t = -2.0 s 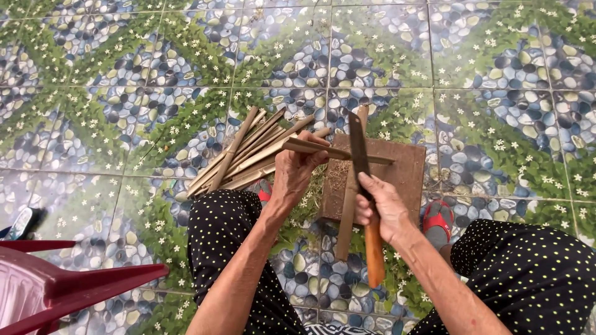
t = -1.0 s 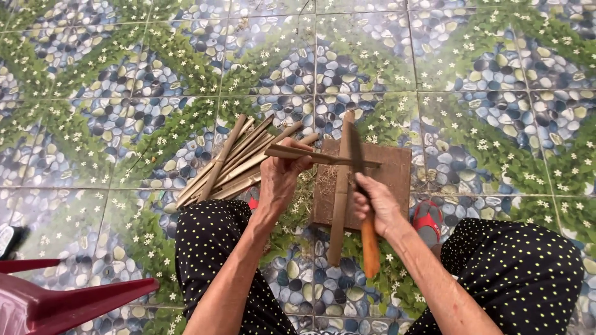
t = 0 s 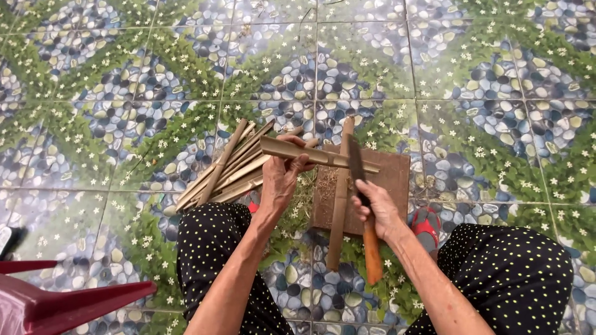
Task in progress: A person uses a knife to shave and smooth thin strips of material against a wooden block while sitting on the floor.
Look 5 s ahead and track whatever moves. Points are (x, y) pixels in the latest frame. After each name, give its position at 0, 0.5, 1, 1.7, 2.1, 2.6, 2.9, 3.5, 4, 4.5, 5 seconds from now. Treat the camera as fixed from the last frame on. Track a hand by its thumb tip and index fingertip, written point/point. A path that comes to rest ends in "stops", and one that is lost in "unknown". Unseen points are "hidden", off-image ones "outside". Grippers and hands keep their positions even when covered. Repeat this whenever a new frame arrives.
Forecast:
knife with orange wooden handle: (364, 207) (375, 205) (379, 209) (346, 215) (375, 208) (378, 208) (365, 209) (372, 209) (352, 216) (363, 208) (378, 211)
split bamboo strip: (319, 156) (310, 156) (311, 159) (317, 159) (313, 161) (322, 165) (323, 165) (326, 166) stops
left hand: (306, 150)/(302, 140) (304, 148)/(302, 147) (302, 152)/(292, 149) (308, 152)/(296, 151) (305, 157)/(302, 149) (316, 169)/(316, 162) (316, 167)/(317, 163) (317, 170)/(319, 165) (317, 169)/(317, 163) (318, 169)/(320, 163) (320, 173)/(323, 168)
right hand: (357, 183)/(357, 186) (369, 184)/(368, 182) (376, 194)/(377, 192) (338, 189)/(336, 194) (375, 185)/(371, 191) (379, 184)/(375, 189) (361, 184)/(362, 192) (370, 183)/(369, 189) (346, 191)/(343, 195) (359, 182)/(358, 189) (381, 190)/(377, 190)

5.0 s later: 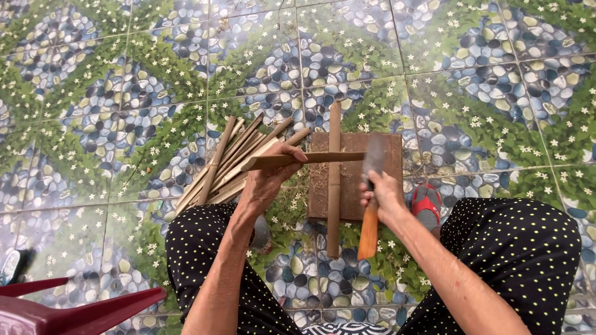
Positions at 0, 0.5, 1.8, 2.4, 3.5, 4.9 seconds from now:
knife with orange wooden handle: (372, 195) (377, 187) (381, 188) (388, 186) (413, 142) (380, 191)
split bamboo strip: (307, 158) (309, 159) (311, 163) (311, 164) (425, 114) (305, 159)
left hand: (301, 165)/(303, 160) (304, 167)/(309, 162) (310, 171)/(314, 166) (309, 170)/(313, 165) (341, 180)/(345, 175) (301, 156)/(298, 149)
right hand: (372, 173)/(369, 174) (371, 169)/(365, 171) (373, 184)/(369, 175) (383, 189)/(382, 179) (387, 127)/(385, 142) (381, 171)/(380, 173)

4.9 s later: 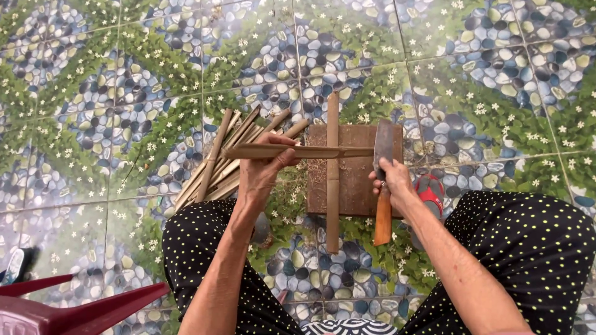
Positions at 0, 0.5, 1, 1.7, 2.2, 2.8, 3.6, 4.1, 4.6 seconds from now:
knife with orange wooden handle: (383, 181) (370, 192) (377, 184) (373, 190) (366, 190) (361, 189) (361, 187) (373, 189) (374, 190)
left hand: (298, 149)/(295, 142) (288, 146)/(284, 140) (292, 149)/(291, 143) (294, 152)/(293, 144) (292, 152)/(291, 144) (289, 146)/(287, 139) (302, 157)/(300, 151) (308, 164)/(306, 158) (305, 165)/(302, 158)
right hand: (384, 161)/(382, 163) (370, 167)/(372, 173) (376, 158)/(373, 164) (364, 160)/(367, 168) (358, 162)/(360, 169) (354, 161)/(356, 171) (351, 162)/(351, 173) (362, 160)/(362, 171) (367, 161)/(369, 169)

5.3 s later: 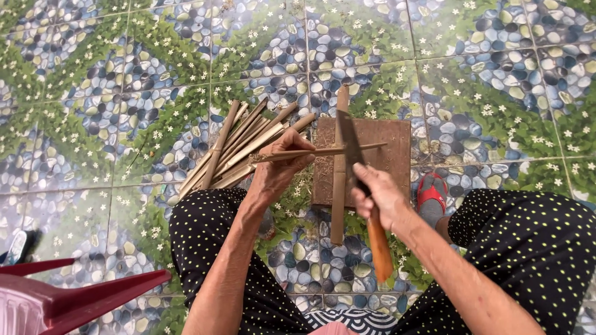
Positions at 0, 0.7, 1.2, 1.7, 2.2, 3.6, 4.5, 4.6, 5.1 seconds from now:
knife with orange wooden handle: (364, 194) (375, 187) (374, 191) (359, 182) (364, 182) (438, 144) (407, 162) (408, 163) (392, 172)
split bamboo strip: (317, 153) (319, 156) (319, 154) (313, 146) (317, 147) (415, 118) (297, 129) (302, 131) (310, 134)
left hand: (318, 156)/(315, 150) (315, 165)/(315, 160) (317, 160)/(315, 154) (313, 145)/(309, 139) (324, 146)/(319, 144) (377, 167)/(378, 159) (298, 123)/(305, 118) (304, 127)/(311, 121) (315, 130)/(322, 124)
right hand: (355, 166)/(355, 178) (367, 158)/(369, 167) (366, 162)/(367, 172) (353, 155)/(351, 169) (356, 158)/(352, 168) (446, 108)/(445, 116) (420, 136)/(407, 128) (418, 136)/(405, 127) (398, 145)/(387, 139)

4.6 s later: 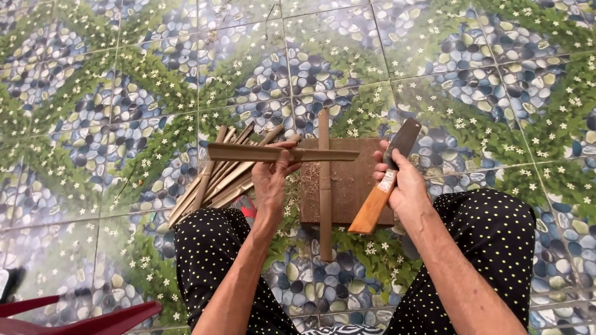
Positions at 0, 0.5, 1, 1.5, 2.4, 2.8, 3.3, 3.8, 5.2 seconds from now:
knife with orange wooden handle: (387, 177) (374, 186) (356, 189) (362, 196) (348, 200) (344, 205) (355, 202) (358, 199) (353, 199)
left hand: (286, 150)/(292, 144) (296, 153)/(302, 146) (297, 153)/(302, 146) (276, 144)/(278, 138) (286, 149)/(285, 146) (280, 147)/(278, 145) (272, 148)/(256, 140) (283, 156)/(270, 150) (273, 152)/(263, 152)
right hand: (394, 151)/(382, 144) (376, 161)/(366, 155) (356, 167)/(354, 167) (356, 178)/(357, 177) (336, 170)/(339, 180) (339, 179)/(338, 181) (352, 181)/(354, 178) (358, 179)/(358, 181) (349, 175)/(349, 180)

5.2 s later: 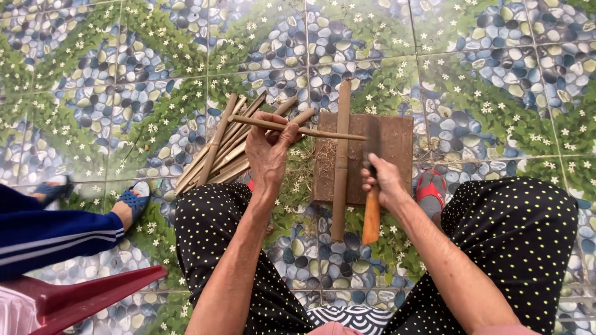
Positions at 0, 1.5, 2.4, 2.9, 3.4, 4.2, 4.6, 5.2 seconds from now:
knife with orange wooden handle: (372, 180) (377, 177) (378, 181) (371, 179) (355, 178) (348, 177) stops
left hand: (298, 123)/(286, 123) (304, 122)/(299, 121) (314, 131)/(302, 118) (304, 122)/(293, 122) (304, 122)/(293, 124) (304, 118)/(294, 122) stops
right hand: (371, 154)/(370, 160) (375, 153)/(370, 161) (373, 156)/(370, 161) (371, 153)/(365, 161) (352, 150)/(350, 161) (340, 147)/(340, 161) (336, 153)/(336, 167) (336, 153)/(337, 164)

